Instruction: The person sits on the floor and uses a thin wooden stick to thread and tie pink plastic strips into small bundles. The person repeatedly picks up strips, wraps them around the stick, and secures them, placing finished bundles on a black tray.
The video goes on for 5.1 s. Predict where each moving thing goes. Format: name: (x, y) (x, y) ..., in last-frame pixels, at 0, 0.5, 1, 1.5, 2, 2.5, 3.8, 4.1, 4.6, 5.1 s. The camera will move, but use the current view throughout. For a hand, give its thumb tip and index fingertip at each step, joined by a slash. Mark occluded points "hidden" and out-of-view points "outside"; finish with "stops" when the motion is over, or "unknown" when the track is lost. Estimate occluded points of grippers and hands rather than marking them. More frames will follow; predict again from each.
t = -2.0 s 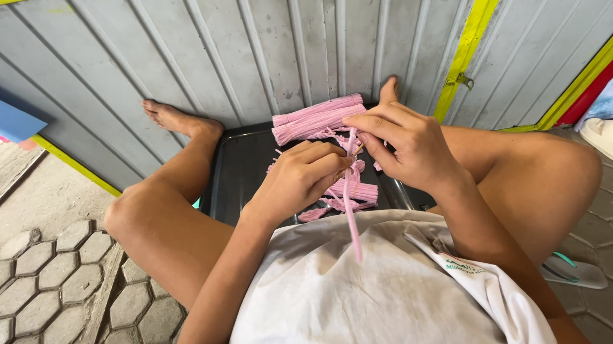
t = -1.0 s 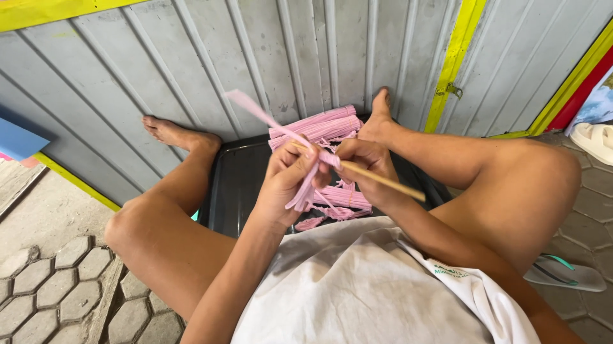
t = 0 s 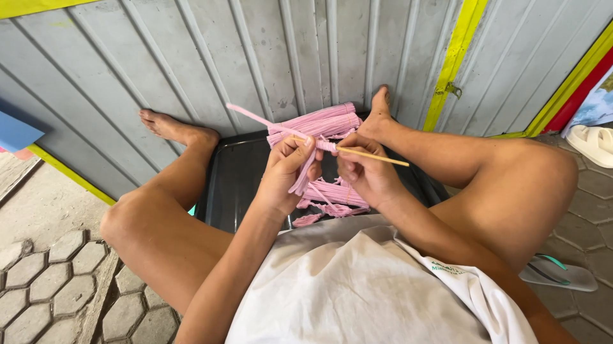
thin wooden stick: (347, 151) hidden hidden hidden (298, 138) (289, 155) (297, 139) (317, 154) (324, 160) (316, 151)
small tied bunch of pink strips: (311, 153) (321, 149) (323, 156) (326, 152) (322, 153) (320, 158) (321, 157) (322, 154) (327, 161) (318, 159)
left hand: (313, 136)/(313, 148) (324, 148)/(317, 158) (325, 152)/(319, 162) (326, 150)/(323, 158) (323, 149)/(320, 161) (325, 151)/(321, 161) (322, 155)/(322, 162) (319, 154)/(319, 161) (330, 163)/(330, 164) (317, 154)/(314, 167)
right hand: (339, 152)/(336, 148) (337, 161)/(329, 161) (335, 167)/(333, 160) (332, 155)/(334, 153) (339, 158)/(334, 159) (339, 161)/(334, 162) (338, 158)/(339, 165) (332, 158)/(333, 160) (341, 163)/(337, 177) (329, 159)/(327, 159)

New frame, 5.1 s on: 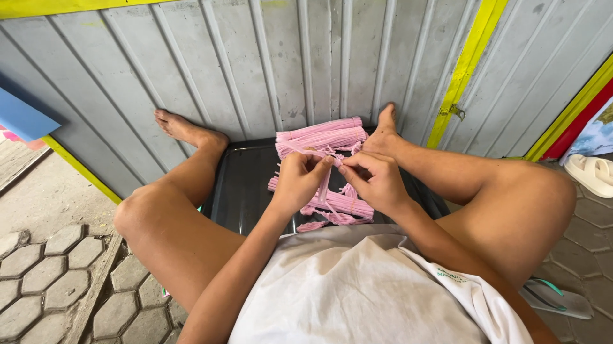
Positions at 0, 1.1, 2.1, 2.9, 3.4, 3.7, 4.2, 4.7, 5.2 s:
thin wooden stick: (328, 159) (321, 154) (326, 165) (325, 158) (353, 160) (329, 132) (327, 150) (345, 168) hidden
small tied bunch of pink strips: (329, 166) (337, 168) (330, 176) (318, 171) (362, 178) (332, 157) (322, 160) (338, 174) (324, 174)
left hand: (328, 161)/(324, 174) (343, 159)/(340, 165) (354, 177)/(349, 165) (339, 166)/(337, 155) (348, 173)/(359, 168) (316, 145)/(328, 137) (323, 160)/(322, 153) (335, 170)/(344, 169) (318, 159)/(318, 160)
right hand: (339, 167)/(338, 167) (347, 156)/(345, 165) (347, 159)/(344, 169) (344, 161)/(343, 177) (344, 174)/(341, 180) (353, 154)/(337, 152) (386, 137)/(375, 136) (385, 129)/(383, 137) (332, 200)/(333, 208)

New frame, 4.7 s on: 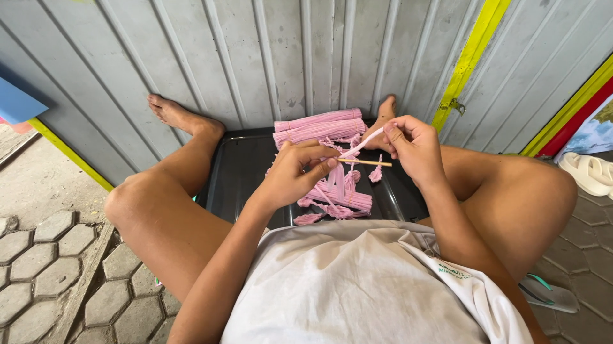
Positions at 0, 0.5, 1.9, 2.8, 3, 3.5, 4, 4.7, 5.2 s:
thin wooden stick: (345, 161) hidden (314, 151) (304, 104) (352, 139) (347, 140) (344, 143) (356, 138) (349, 121)
small tied bunch of pink strips: (337, 166) (323, 166) (304, 165) (296, 131) (333, 149) (327, 153) (329, 159) (345, 163) (330, 169)
left hand: (335, 162)/(343, 161) (317, 151)/(317, 152) (307, 152)/(302, 156) (286, 98)/(285, 121) (333, 128)/(320, 146) (324, 131)/(317, 144) (327, 138)/(316, 151) (336, 134)/(328, 159) (338, 148)/(298, 166)
right hand: (386, 121)/(383, 129) (331, 193)/(332, 200) (341, 117)/(342, 125) (324, 113)/(326, 120) (347, 93)/(351, 93) (348, 120)/(352, 121) (345, 126)/(351, 128) (351, 132)/(353, 135) (354, 144)/(359, 146)

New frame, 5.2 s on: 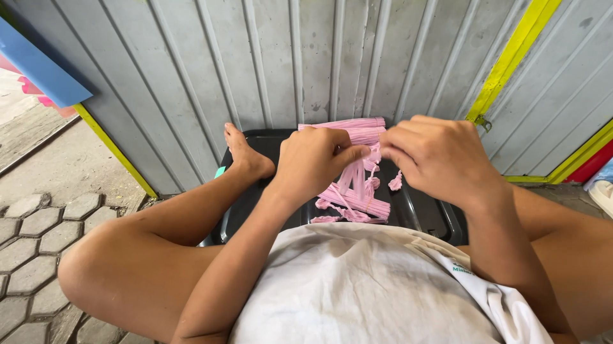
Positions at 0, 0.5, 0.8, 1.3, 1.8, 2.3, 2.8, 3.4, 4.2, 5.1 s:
thin wooden stick: (382, 123) (377, 110) (398, 114) (417, 133) (394, 123) (385, 125) (389, 129) (355, 112) (341, 108) (388, 140)
small tied bunch of pink strips: (358, 167) (371, 132) (394, 132) (411, 164) (377, 144) (367, 143) (388, 148) (358, 135) (354, 133) (382, 165)
left hand: (368, 148)/(327, 162) (351, 129)/(359, 143) (371, 129)/(382, 136) (383, 145)/(384, 164) (346, 125)/(352, 132) (347, 124)/(346, 128) (370, 133)/(368, 138) (348, 130)/(347, 135) (340, 122)/(342, 129) (379, 154)/(376, 169)
right hand: (385, 145)/(390, 148) (381, 108)/(384, 112) (408, 107)/(403, 111) (421, 128)/(418, 127) (418, 127)/(417, 118) (398, 121)/(397, 123) (394, 121)/(393, 123) (387, 99)/(385, 94) (374, 147)/(375, 148) (412, 126)/(411, 137)

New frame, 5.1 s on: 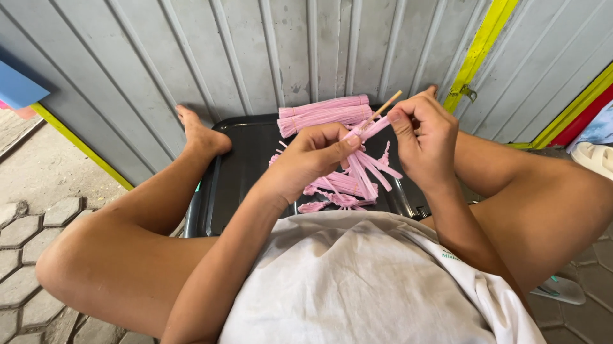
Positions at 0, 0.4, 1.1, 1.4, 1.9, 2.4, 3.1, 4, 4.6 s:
thin wooden stick: (366, 123) (325, 102) (337, 118) (334, 118) (338, 122) (337, 124) (349, 128) (338, 111) (316, 121)
small tied bunch of pink strips: (362, 150) (336, 127) (347, 136) (344, 134) (347, 142) (346, 138) (358, 141) (343, 125) (328, 110)
left hand: (358, 139)/(356, 154) (328, 116)/(332, 126) (338, 130)/(336, 140) (339, 132)/(336, 143) (338, 136)/(335, 149) (339, 138)/(340, 136) (346, 140)/(348, 146) (333, 129)/(332, 132) (329, 119)/(330, 126)
right hand: (390, 105)/(390, 118) (394, 108)/(379, 121) (364, 141)/(369, 157) (372, 125)/(371, 139) (373, 132)/(376, 138) (368, 133)/(365, 127) (353, 141)/(358, 139) (377, 116)/(373, 116) (361, 136)/(360, 140)

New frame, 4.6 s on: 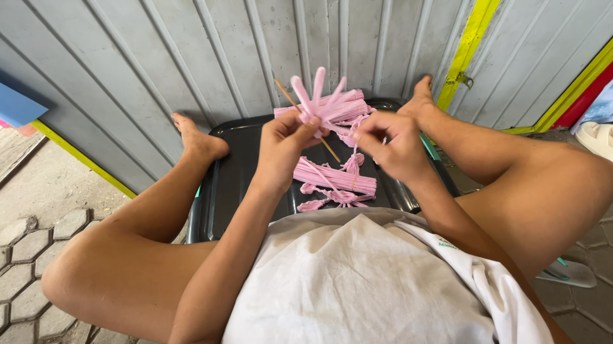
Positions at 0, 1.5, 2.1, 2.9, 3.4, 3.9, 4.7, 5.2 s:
thin wooden stick: (307, 120) (320, 127) (351, 142) (459, 100) (362, 138) (364, 137) (367, 118) (349, 130)
small tied bunch of pink strips: (319, 108) (338, 127) (351, 151) (341, 148) (335, 150) (337, 151) (305, 130) (282, 121)
left hand: (321, 118)/(322, 125) (330, 128)/(331, 136) (349, 157)/(343, 159) (333, 143)/(320, 154) (341, 161)/(338, 137) (333, 159)/(334, 151) (302, 125)/(301, 121) (281, 115)/(281, 111)
right hand: (354, 132)/(353, 136) (364, 126)/(368, 140) (364, 117)/(364, 125) (491, 65)/(476, 80) (342, 147)/(340, 141) (345, 149)/(348, 146) (365, 124)/(370, 127) (343, 143)/(342, 149)

